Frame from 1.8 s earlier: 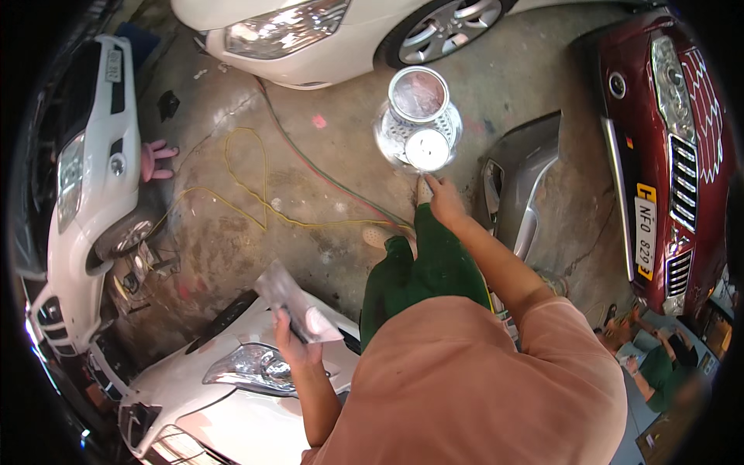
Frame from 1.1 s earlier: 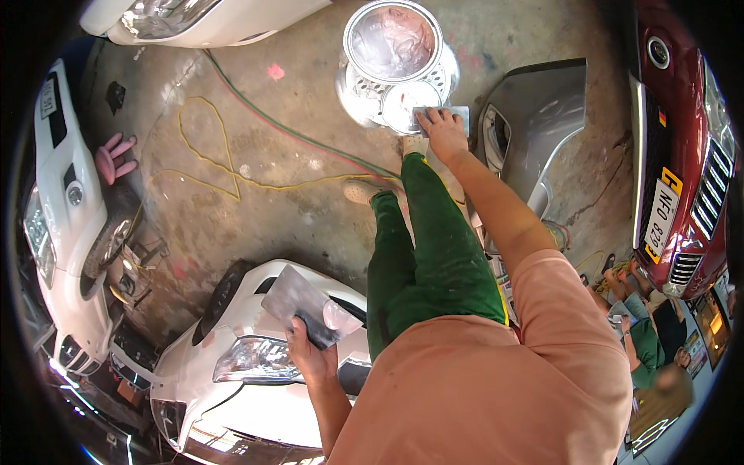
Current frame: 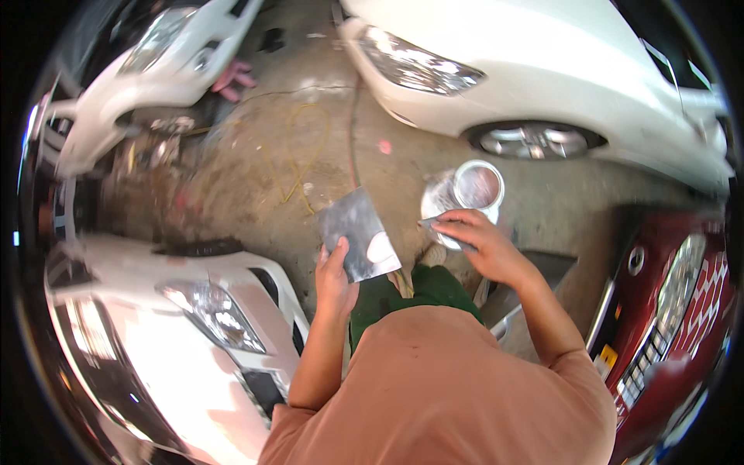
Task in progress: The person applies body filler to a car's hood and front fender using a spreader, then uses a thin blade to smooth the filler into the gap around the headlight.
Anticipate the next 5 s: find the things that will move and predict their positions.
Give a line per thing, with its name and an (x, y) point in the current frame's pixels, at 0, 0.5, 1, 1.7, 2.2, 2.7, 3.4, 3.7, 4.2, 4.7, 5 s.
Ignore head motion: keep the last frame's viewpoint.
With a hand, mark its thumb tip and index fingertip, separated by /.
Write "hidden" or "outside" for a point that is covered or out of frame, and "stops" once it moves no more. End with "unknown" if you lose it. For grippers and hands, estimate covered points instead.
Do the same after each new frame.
dark metal mixing plate with pink filler: (358, 235) (228, 239) (150, 256) (135, 216) (126, 219) (131, 216) (126, 210) (126, 213) (128, 206) (134, 212) (131, 214)
light gray metal spreader: (448, 231) (245, 213) (162, 261) (134, 185) (125, 183) (124, 173) (127, 176) (126, 176) (126, 180) (134, 180) (129, 175)
left hand: (342, 239)/(344, 227) (220, 247)/(223, 231) (150, 263)/(152, 254) (131, 221)/(139, 223) (123, 224)/(130, 230) (127, 220)/(130, 225) (124, 216)/(127, 222) (125, 216)/(128, 224) (128, 206)/(134, 212) (131, 214)/(137, 221) (128, 214)/(131, 223)
right hand: (465, 253)/(436, 228) (277, 229)/(236, 243) (184, 267)/(158, 288) (143, 177)/(135, 197) (139, 171)/(124, 189) (135, 164)/(130, 181) (137, 164)/(124, 181) (136, 160)/(127, 178) (136, 165)/(130, 182) (144, 169)/(132, 185) (137, 162)/(130, 178)

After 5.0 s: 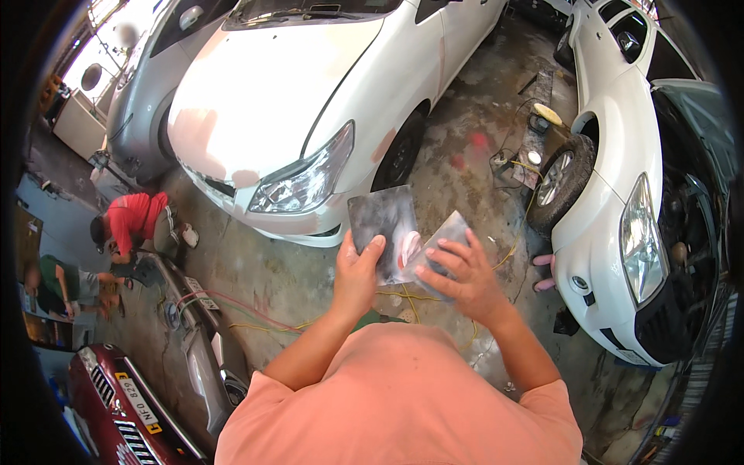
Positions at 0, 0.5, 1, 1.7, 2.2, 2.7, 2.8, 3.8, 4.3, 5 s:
dark metal mixing plate with pink filler: (385, 234) (408, 230) (398, 233) (400, 228) (402, 228) (383, 218) (390, 222) (396, 287) (332, 309) (330, 306)
light gray metal spreader: (444, 256) (437, 260) (435, 284) (473, 253) (467, 260) (462, 267) (457, 273) (436, 273) (422, 299) (480, 280)
left hand: (381, 238)/(377, 220) (401, 239)/(400, 222) (395, 235)/(393, 223) (392, 224)/(388, 213) (399, 229)/(390, 214) (370, 214)/(367, 198) (385, 218)/(384, 200) (392, 288)/(395, 269) (324, 310)/(327, 293) (317, 306)/(320, 293)
right hand: (452, 277)/(430, 266) (442, 286)/(421, 277) (425, 311)/(416, 301) (466, 276)/(482, 238) (456, 279)/(442, 253) (471, 258)/(470, 244) (471, 263)/(466, 249) (449, 267)/(442, 248) (437, 298)/(447, 274) (484, 306)/(466, 307)

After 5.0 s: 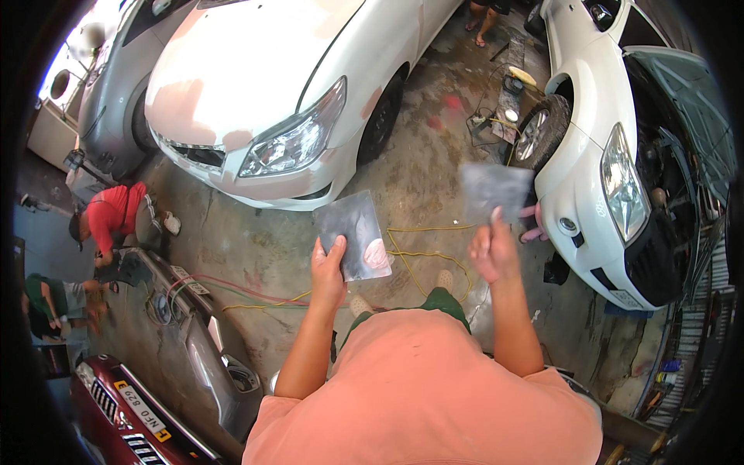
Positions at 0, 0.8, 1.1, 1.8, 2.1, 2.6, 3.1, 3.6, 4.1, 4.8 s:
dark metal mixing plate with pink filler: (352, 237) (508, 222) (517, 207) (515, 216) (529, 222) (504, 211) (522, 219) (509, 212) (511, 230) (515, 222)
light gray metal spreader: (495, 194) (548, 193) (544, 213) (551, 233) (540, 188) (550, 211) (539, 190) (555, 232) (551, 218) (556, 238)
left hand: (340, 237)/(340, 226) (505, 220)/(496, 210) (518, 212)/(503, 204) (515, 218)/(503, 212) (524, 220)/(514, 214) (497, 215)/(487, 207) (522, 218)/(503, 206) (510, 222)/(494, 214) (513, 235)/(497, 224) (522, 232)/(505, 220)
right hand: (502, 218)/(486, 221) (556, 205)/(550, 196) (550, 226)/(545, 219) (551, 242)/(553, 234) (543, 209)/(536, 187) (552, 223)/(553, 203) (544, 203)/(536, 196) (559, 242)/(560, 241) (560, 225)/(553, 225) (561, 254)/(557, 255)

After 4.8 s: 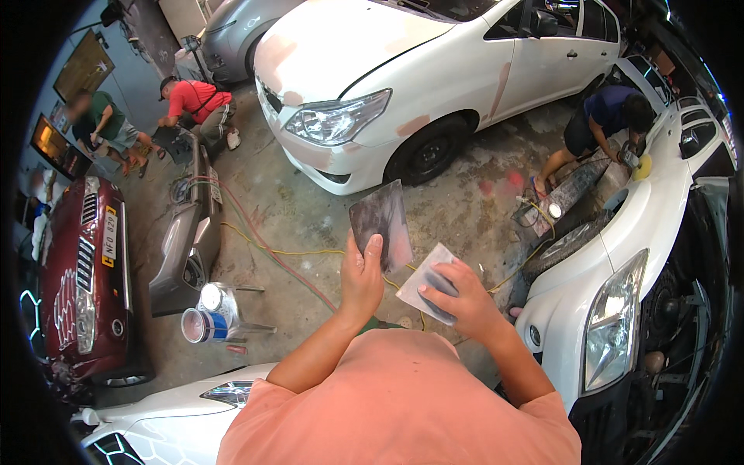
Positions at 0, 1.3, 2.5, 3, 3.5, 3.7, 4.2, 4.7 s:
dark metal mixing plate with pink filler: (381, 228) (390, 231) (388, 231) (380, 246) (373, 197) (350, 167) (328, 162) (346, 152)
light gray metal spreader: (434, 284) (430, 280) (431, 280) (451, 250) (395, 237) (390, 221) (376, 169) (362, 158)
left hand: (378, 238)/(377, 223) (382, 234)/(382, 219) (384, 237)/(383, 222) (373, 240)/(373, 225) (363, 203)/(366, 191) (342, 175)/(346, 168) (318, 158)/(325, 154) (333, 154)/(339, 148)
right hand: (434, 309)/(417, 298) (438, 300)/(421, 286) (437, 298)/(420, 288) (450, 275)/(431, 261) (404, 258)/(386, 247) (396, 243)/(378, 229) (381, 188)/(363, 171) (366, 176)/(353, 164)

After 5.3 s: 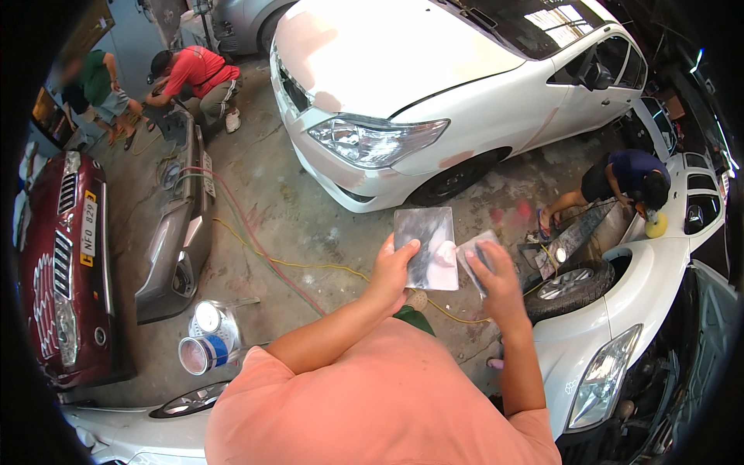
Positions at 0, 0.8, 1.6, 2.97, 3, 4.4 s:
dark metal mixing plate with pink filler: (425, 249) (434, 237) (439, 239) (459, 259) (460, 256) (512, 125)
light gray metal spreader: (482, 263) (446, 288) (478, 274) (512, 270) (512, 267) (522, 98)
left hand: (418, 239)/(420, 228) (426, 241)/(425, 223) (432, 239)/(434, 222) (453, 250)/(457, 243) (453, 245)/(455, 238) (508, 117)/(501, 115)
right hand: (479, 278)/(468, 262) (451, 308)/(436, 295) (476, 297)/(464, 282) (497, 288)/(510, 263) (498, 288)/(511, 263) (533, 101)/(517, 96)

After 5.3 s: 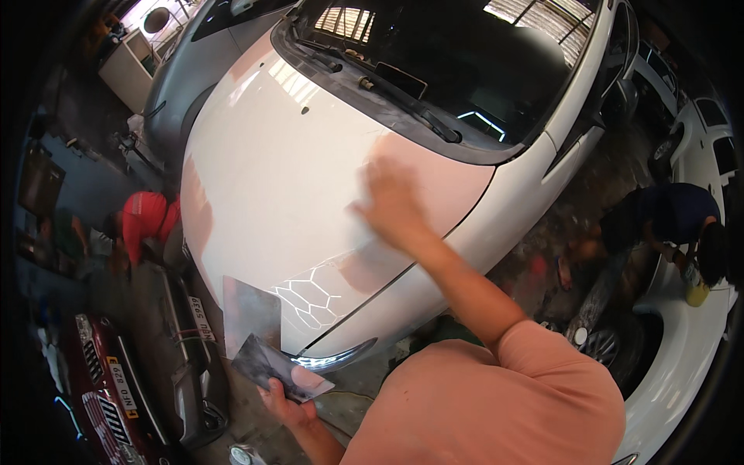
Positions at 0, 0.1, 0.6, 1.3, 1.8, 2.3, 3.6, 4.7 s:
dark metal mixing plate with pink filler: (282, 370) (290, 361) (448, 325) (341, 238) (326, 265) (332, 276) (438, 261) (488, 287)
light gray metal spreader: (252, 316) (264, 305) (451, 258) (443, 244) (441, 201) (448, 196) (509, 287) (552, 329)
left hand: (271, 379)/(257, 357) (279, 372)/(264, 350) (428, 326)/(428, 304) (342, 256)/(322, 242) (328, 276)/(310, 263) (331, 288)/(316, 275) (428, 264)/(420, 247) (485, 291)/(473, 269)
right hand: (341, 224)/(351, 183) (369, 211)/(389, 175) (474, 266)/(455, 252) (462, 255)/(434, 249) (454, 203)/(431, 206) (464, 196)/(437, 203) (518, 304)/(507, 282) (572, 325)/(567, 324)

